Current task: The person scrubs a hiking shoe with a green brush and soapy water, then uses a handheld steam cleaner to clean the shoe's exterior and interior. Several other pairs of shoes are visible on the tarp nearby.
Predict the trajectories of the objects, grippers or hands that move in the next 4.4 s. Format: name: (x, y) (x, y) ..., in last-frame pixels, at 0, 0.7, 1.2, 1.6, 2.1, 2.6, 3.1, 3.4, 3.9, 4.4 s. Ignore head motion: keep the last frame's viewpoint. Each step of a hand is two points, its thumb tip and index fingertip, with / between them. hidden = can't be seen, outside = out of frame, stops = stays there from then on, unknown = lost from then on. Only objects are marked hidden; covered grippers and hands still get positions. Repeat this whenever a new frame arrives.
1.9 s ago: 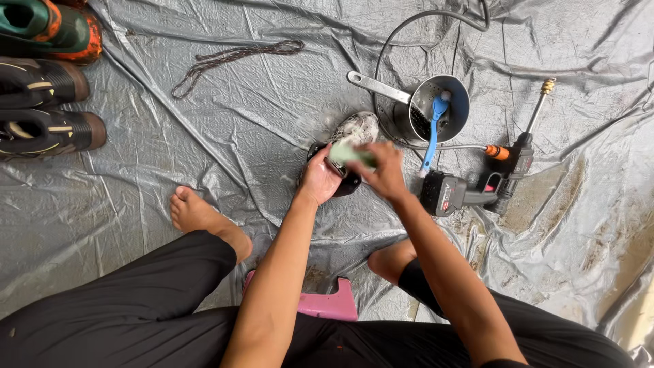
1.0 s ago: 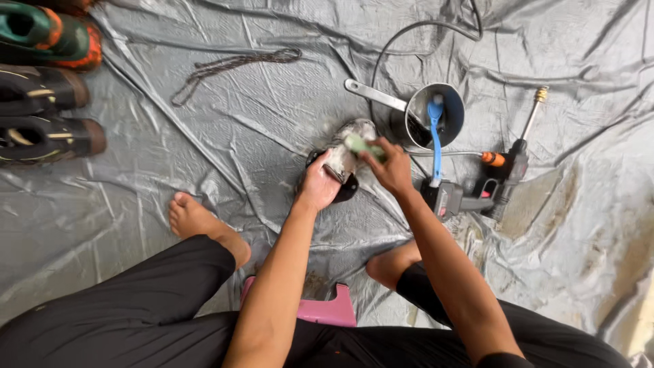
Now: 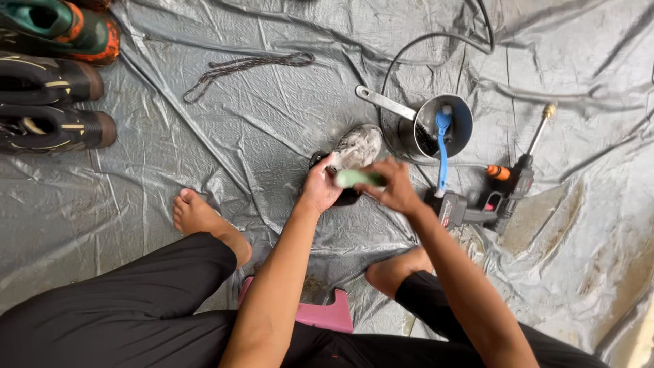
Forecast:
soapy brown hiking shoe: (347, 160) (345, 162) (342, 165) (345, 168) (352, 174) (365, 176) (352, 173) (352, 174) (347, 176) (343, 174)
green scrub brush: (359, 179) (368, 164) (352, 167) (356, 165) (390, 158) (337, 166) (358, 179) (359, 175) (421, 134) (428, 135)
left hand: (338, 154)/(352, 153) (335, 154)/(349, 154) (338, 156)/(351, 156) (340, 157)/(349, 160) (363, 164)/(360, 169) (345, 172)/(350, 168) (325, 171)/(331, 166) (333, 168)/(338, 164) (331, 155)/(330, 139) (326, 167)/(321, 169)
right hand: (356, 194)/(360, 181) (357, 180)/(363, 164) (342, 182)/(349, 167) (346, 180)/(355, 167) (392, 175)/(394, 177) (351, 195)/(357, 179) (369, 210)/(375, 195) (368, 204)/(375, 188) (430, 149)/(442, 139) (441, 158)/(455, 149)

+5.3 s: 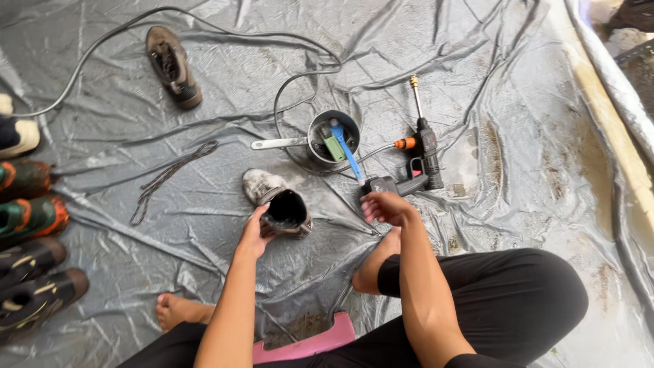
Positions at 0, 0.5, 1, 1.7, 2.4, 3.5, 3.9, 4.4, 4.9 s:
soapy brown hiking shoe: (277, 202) (285, 193) (236, 172) (70, 215) outside (10, 206) (49, 182) (54, 176) (57, 176)
black handheld spray cleaner gun: (424, 159) (427, 156) (443, 108) (267, 203) (241, 204) (268, 191) (288, 183) (294, 181) (302, 177)
left hand: (273, 204)/(267, 215) (269, 181)/(284, 193) (209, 171)/(238, 160) (17, 225)/(67, 202) outside outside/(10, 178) outside/(53, 169) (16, 178)/(55, 171) (26, 176)/(53, 173)
right hand: (363, 205)/(363, 213) (419, 166)/(420, 180) (428, 124)/(431, 119) (301, 251)/(315, 250) (254, 240)/(266, 246) (275, 230)/(290, 233) (297, 217)/(310, 223) (299, 215)/(314, 219) (319, 207)/(326, 198)

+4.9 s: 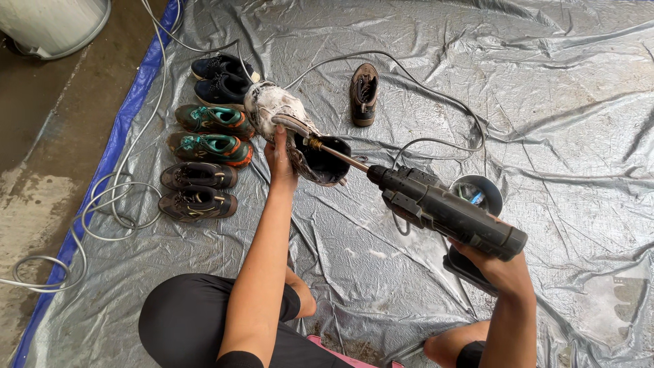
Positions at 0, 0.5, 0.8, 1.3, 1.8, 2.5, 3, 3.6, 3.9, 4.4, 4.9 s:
soapy brown hiking shoe: (294, 133) (295, 133) (295, 133) (299, 136) (298, 138) (292, 137) (291, 137) (296, 137) (297, 136) (304, 138) (316, 147)
black handheld spray cleaner gun: (448, 215) (456, 218) (460, 218) (455, 216) (449, 212) (447, 211) (458, 215) (459, 218) (457, 216) (467, 219) (470, 232)
left hand: (279, 126)/(285, 131) (282, 131)/(286, 132) (281, 132)/(282, 143) (284, 134)/(292, 133) (281, 135)/(289, 133) (263, 133)/(289, 120) (268, 133)/(282, 127) (276, 133)/(282, 128) (278, 132)/(284, 128) (293, 136)/(293, 130) (307, 145)/(305, 145)
right hand: (456, 246)/(465, 241) (466, 253)/(475, 233) (470, 252)/(476, 230) (466, 251)/(475, 234) (461, 247)/(465, 229) (457, 248)/(461, 228) (470, 251)/(479, 233) (472, 253)/(482, 232) (469, 251)/(475, 234) (477, 254)/(483, 234) (488, 271)/(497, 265)

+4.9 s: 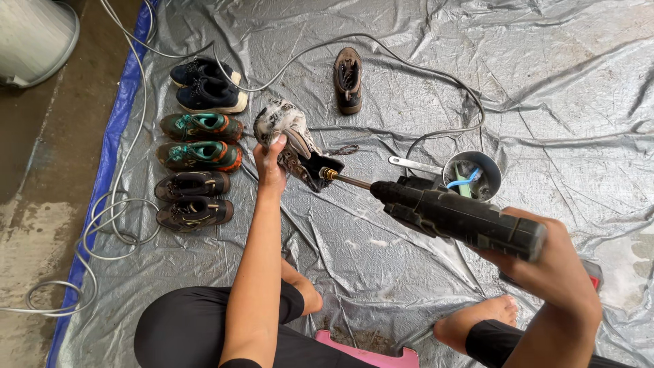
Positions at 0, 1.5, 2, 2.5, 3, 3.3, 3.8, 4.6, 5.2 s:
soapy brown hiking shoe: (294, 144) (329, 183) (325, 185) (323, 184) (311, 184) (315, 183) stops
black handheld spray cleaner gun: (458, 217) (447, 212) (444, 213) (445, 193) (444, 204) (446, 200) (444, 208) (430, 206) (437, 209)
left hand: (285, 144)/(283, 144) (317, 182)/(310, 163) (323, 173)/(305, 164) (305, 166)/(301, 160) (285, 166)/(282, 167) (291, 163)/(286, 164) (304, 163)/(298, 163) (305, 163)/(299, 162) (301, 165)/(295, 166)
right hand: (480, 256)/(488, 249) (466, 246)/(479, 235) (464, 250)/(474, 237) (465, 233)/(479, 223) (463, 235)/(482, 235) (465, 233)/(472, 220) (462, 241)/(475, 230) (447, 237)/(457, 222) (453, 239)/(463, 224)

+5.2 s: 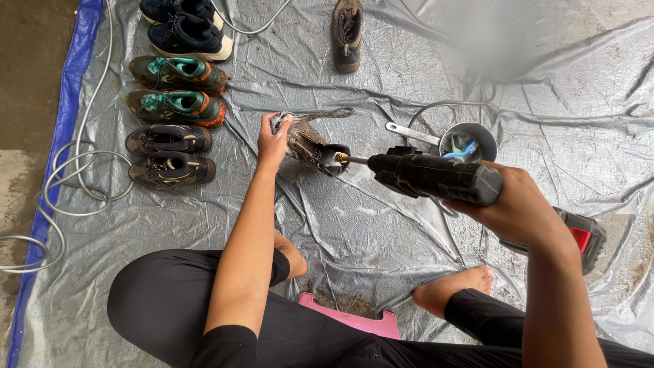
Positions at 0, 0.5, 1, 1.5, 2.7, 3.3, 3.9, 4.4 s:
soapy brown hiking shoe: (309, 144) (313, 146) (319, 147) (314, 146) (307, 145) (310, 143) (342, 171) (338, 181)
black handheld spray cleaner gun: (435, 178) (441, 172) (432, 174) (432, 177) (428, 174) (428, 175) (470, 170) (472, 194)
left hand: (290, 122)/(283, 123) (298, 123)/(291, 122) (313, 122)/(307, 119) (299, 120)/(293, 119) (288, 119)/(283, 122) (294, 119)/(288, 122) (309, 146)/(310, 149) (362, 190)/(347, 193)
right hand: (449, 211)/(460, 195) (457, 209)/(473, 205) (447, 209)/(457, 194) (446, 212)/(457, 201) (442, 208)/(455, 193) (443, 209)/(453, 190) (484, 209)/(500, 206) (494, 229)/(512, 222)

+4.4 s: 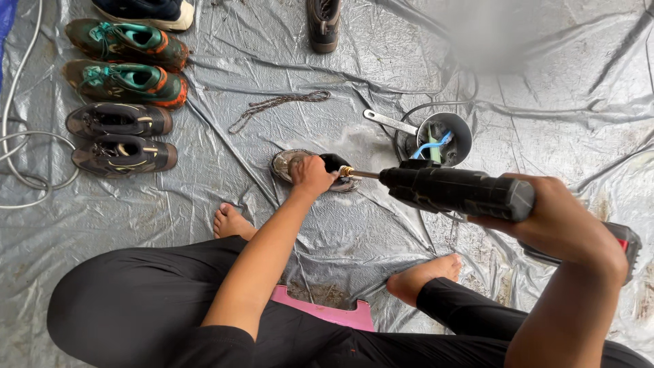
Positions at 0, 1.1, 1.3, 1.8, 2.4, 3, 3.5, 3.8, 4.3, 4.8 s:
soapy brown hiking shoe: (315, 171) (310, 171) (315, 167) (268, 102) (221, 62) (191, 45) (221, 35) (235, 41) (195, 32) (163, 24)
black handheld spray cleaner gun: (456, 192) (404, 182) (413, 178) (413, 144) (374, 145) (356, 137) (394, 137) (417, 141) (422, 137) (425, 141)
left hand: (340, 180)/(324, 183) (304, 164)/(293, 186) (302, 160)/(284, 177) (258, 84)/(237, 79) (222, 46)/(188, 17) (193, 18)/outside (228, 18)/outside (247, 31)/outside (195, 15)/outside (157, 17)/outside
right hand: (477, 229)/(494, 222) (425, 215)/(434, 202) (433, 210)/(444, 200) (420, 180)/(431, 171) (384, 182)/(390, 176) (360, 182)/(363, 181) (393, 176)/(401, 185) (416, 177)/(427, 185) (428, 176)/(441, 162) (439, 184)/(445, 152)

